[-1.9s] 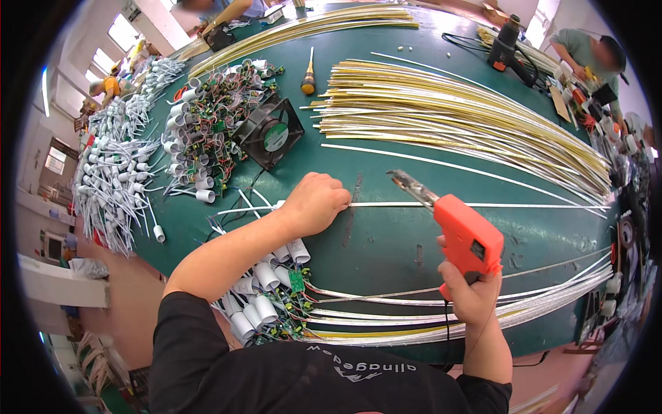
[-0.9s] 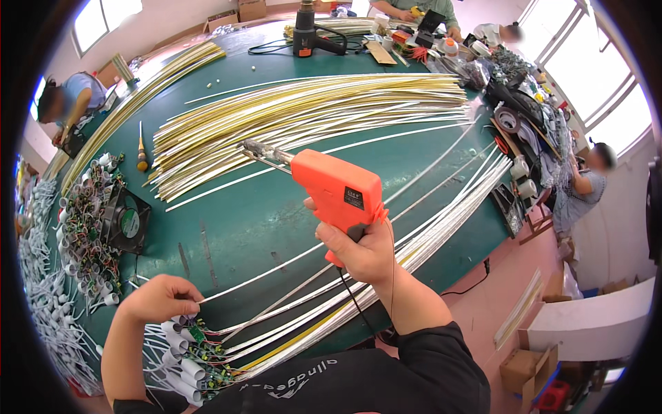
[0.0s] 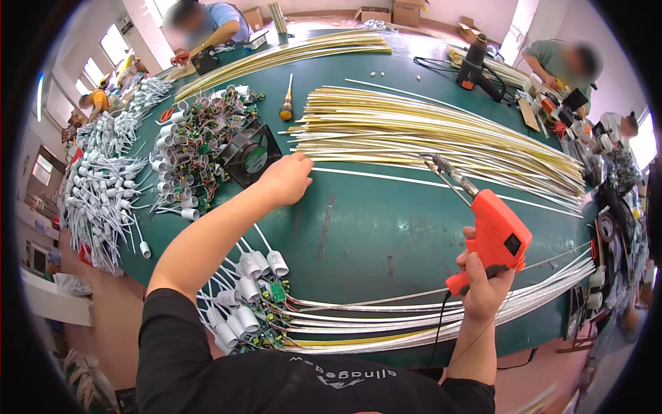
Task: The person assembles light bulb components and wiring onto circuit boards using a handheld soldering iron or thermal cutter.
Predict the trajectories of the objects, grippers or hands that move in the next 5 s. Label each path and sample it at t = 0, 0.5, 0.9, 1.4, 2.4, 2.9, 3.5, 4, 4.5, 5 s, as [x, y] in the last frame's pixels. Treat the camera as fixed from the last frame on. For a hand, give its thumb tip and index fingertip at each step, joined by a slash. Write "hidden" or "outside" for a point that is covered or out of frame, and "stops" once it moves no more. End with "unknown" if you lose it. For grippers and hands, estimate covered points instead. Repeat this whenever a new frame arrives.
orange soldering gun: [500, 228] [501, 226] [502, 227] [503, 229] [497, 227] [498, 228] [493, 228] [488, 227] stops
white LED strip: [445, 185] [443, 192] [435, 191] [457, 212] [449, 211] stops
white socket with cable and circuit board: [190, 214] [190, 214] [190, 214] [190, 214] [213, 220] [226, 223] [291, 236] [288, 238] [285, 239] hidden
left hand: [312, 184]/[312, 173] [300, 181]/[299, 177] [299, 185]/[299, 182] [334, 207]/[331, 206] [214, 211]/[205, 201] [229, 214]/[233, 204] [321, 216]/[325, 217] [326, 221]/[324, 224] [327, 214]/[323, 220] [317, 218]/[313, 217]
right hand: [471, 256]/[486, 224] [473, 255]/[489, 223] [475, 254]/[489, 224] [475, 257]/[489, 227] [478, 251]/[487, 225] [477, 253]/[487, 227] [467, 258]/[483, 227] [463, 258]/[478, 227] stops

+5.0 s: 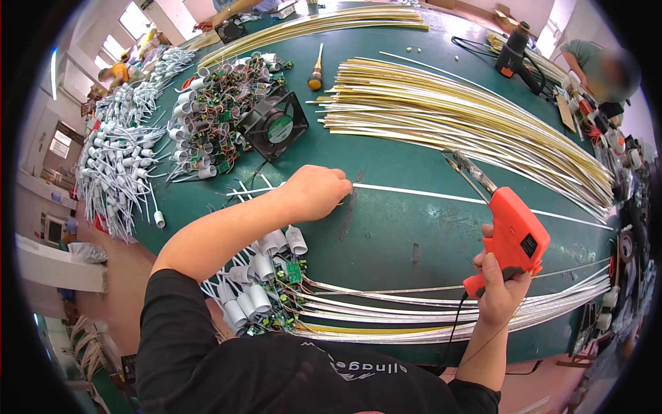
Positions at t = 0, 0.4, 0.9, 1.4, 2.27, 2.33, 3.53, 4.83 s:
orange soldering gun: [516, 227] [475, 224] [427, 220] [415, 220] [425, 221] [426, 220] [439, 229] [433, 228]
left hand: [338, 195]/[334, 194] [347, 186]/[344, 183] stops
right hand: [487, 258]/[505, 225] [453, 256]/[466, 225] [410, 253]/[418, 228] [401, 252]/[411, 228] [407, 251]/[419, 229] [408, 252]/[420, 229] [419, 266]/[425, 233] [416, 261]/[426, 230]

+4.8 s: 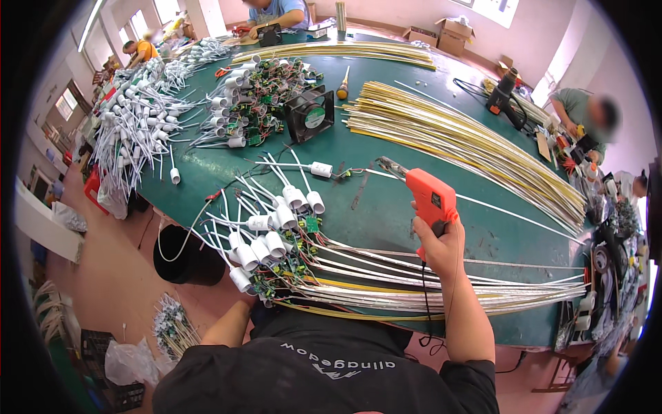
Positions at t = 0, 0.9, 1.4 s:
left hand: [271, 287]/[273, 287] [257, 317]/[258, 309] [259, 313]/[256, 299]

